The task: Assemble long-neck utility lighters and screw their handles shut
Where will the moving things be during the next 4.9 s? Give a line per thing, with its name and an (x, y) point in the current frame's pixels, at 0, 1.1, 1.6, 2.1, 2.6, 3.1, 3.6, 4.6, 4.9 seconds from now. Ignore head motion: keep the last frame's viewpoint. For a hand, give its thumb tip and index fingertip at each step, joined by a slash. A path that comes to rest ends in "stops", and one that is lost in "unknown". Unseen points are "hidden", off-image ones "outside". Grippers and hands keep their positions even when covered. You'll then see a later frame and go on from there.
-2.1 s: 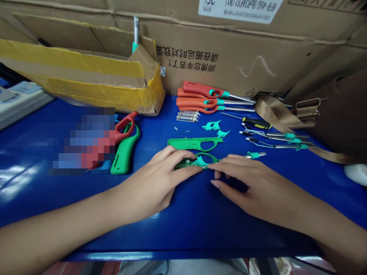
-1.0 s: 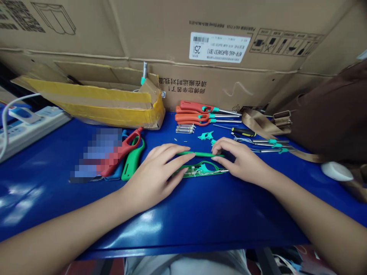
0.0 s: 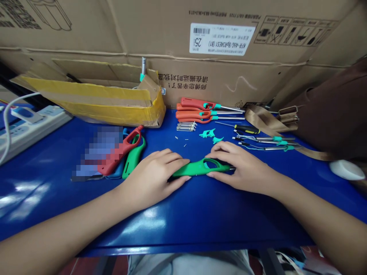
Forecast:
green handle shell half: (198, 167) (198, 168) (198, 169) (199, 175) (200, 165) (198, 164) (198, 178) (195, 173) (199, 176)
green long-neck lighter body: (209, 170) (208, 171) (206, 172) (207, 177) (210, 168) (211, 167) (210, 179) (209, 174) (209, 179)
left hand: (189, 177)/(192, 164) (187, 175)/(191, 164) (184, 176)/(190, 164) (192, 183)/(196, 177) (187, 173)/(191, 167) (193, 163)/(199, 158) (197, 191)/(203, 175) (191, 180)/(196, 175) (194, 186)/(198, 175)
right hand: (210, 173)/(204, 164) (209, 174)/(199, 163) (210, 176)/(200, 166) (207, 183)/(203, 177) (218, 171)/(216, 170) (214, 175)/(204, 156) (211, 187)/(202, 179) (218, 179)/(222, 180) (213, 183)/(213, 180)

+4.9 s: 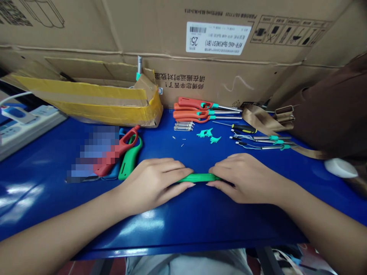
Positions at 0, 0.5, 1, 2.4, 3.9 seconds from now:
green handle shell half: (196, 176) (195, 178) (192, 172) (185, 167) (196, 164)
green long-neck lighter body: (206, 179) (204, 179) (203, 172) (201, 165) (212, 165)
left hand: (191, 186)/(195, 175) (193, 187)/(196, 179) (192, 182)/(194, 171) (184, 173)/(182, 171) (182, 170)/(186, 160)
right hand: (210, 183)/(210, 180) (206, 182)/(202, 179) (209, 174)/(204, 169) (216, 164)/(212, 164) (243, 132)/(240, 126)

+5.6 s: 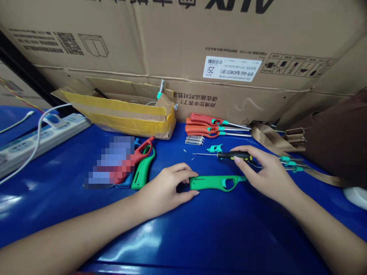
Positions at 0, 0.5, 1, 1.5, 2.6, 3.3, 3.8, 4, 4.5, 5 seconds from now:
black and yellow screwdriver: (225, 155) (245, 157) (240, 160) (240, 164) (238, 169) (225, 163) (224, 163) (223, 163) (223, 166) (222, 168)
tiny silver screw: (194, 154) (201, 169) (198, 174) (199, 179) (199, 184) (192, 182) stops
left hand: (197, 192)/(201, 178) (201, 184)/(201, 165) (200, 181)/(202, 182) (200, 183)/(202, 185) (199, 187)/(202, 189) (199, 193)/(204, 180) stops
right hand: (235, 159)/(231, 153) (262, 148)/(255, 147) (257, 149)/(248, 149) (256, 153)/(250, 151) (253, 163)/(245, 157) (240, 146)/(235, 148) (235, 144)/(231, 149) (233, 146)/(229, 149) (235, 150)/(230, 153) (235, 156)/(230, 155)

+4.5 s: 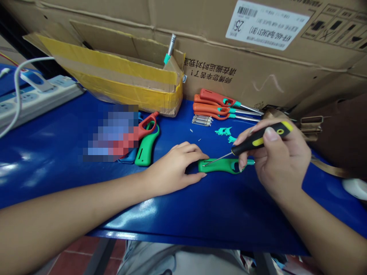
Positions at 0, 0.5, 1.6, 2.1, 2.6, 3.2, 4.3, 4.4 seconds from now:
black and yellow screwdriver: (247, 145) (247, 147) (244, 150) (243, 151) (242, 146) (246, 155) (249, 151) (244, 145)
right hand: (263, 128)/(254, 132) (263, 134)/(256, 134) (234, 165)/(267, 119) (231, 159)/(261, 124) (239, 162)/(273, 116) (244, 158)/(266, 129) (259, 156)/(266, 119) (263, 151)/(273, 108)

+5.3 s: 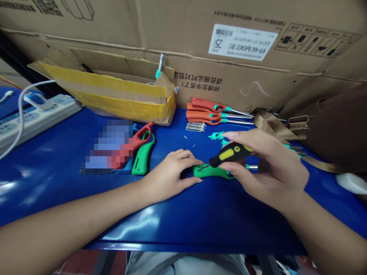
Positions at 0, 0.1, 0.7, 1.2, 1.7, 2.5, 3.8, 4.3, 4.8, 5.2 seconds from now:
right hand: (220, 164)/(223, 137) (222, 162)/(225, 134) (234, 156)/(233, 121) (219, 165)/(225, 140) (217, 165)/(224, 134) (239, 159)/(225, 143) (233, 155)/(225, 123) (233, 153)/(228, 126) (225, 167)/(219, 135) (228, 161)/(219, 131)

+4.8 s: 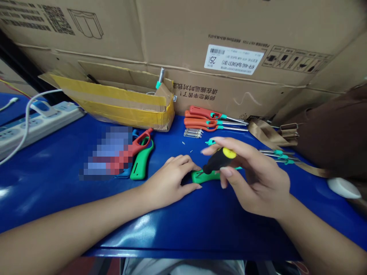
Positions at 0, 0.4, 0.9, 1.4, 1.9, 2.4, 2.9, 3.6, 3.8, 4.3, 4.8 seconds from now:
green handle shell half: (212, 176) (213, 175) (213, 176) (215, 175) (215, 175) (215, 176) (214, 177) (206, 179) (211, 177) (210, 180) (211, 142)
green long-neck lighter body: (218, 176) (219, 174) (224, 176) (226, 176) (225, 176) (223, 175) (222, 179) (210, 180) (216, 178) (227, 181) (226, 145)
black and yellow screwdriver: (216, 162) (216, 159) (217, 163) (220, 161) (219, 156) (217, 161) (221, 161) (215, 168) (217, 161) (283, 123) (276, 125)
left hand: (200, 186)/(201, 172) (201, 186)/(200, 174) (201, 187)/(201, 173) (202, 187)/(201, 175) (202, 188)/(202, 175) (203, 187)/(202, 175) (203, 186)/(204, 175) (204, 185)/(204, 174) (203, 186)/(204, 174) (205, 192)/(206, 173) (203, 146)/(209, 139)
right hand: (219, 170)/(212, 141) (222, 165)/(212, 137) (225, 169)/(210, 146) (224, 165)/(214, 144) (225, 162)/(214, 134) (225, 166)/(212, 133) (210, 165)/(211, 149) (214, 172)/(205, 160) (213, 167)/(206, 151) (303, 110)/(312, 100) (288, 120)/(293, 119)

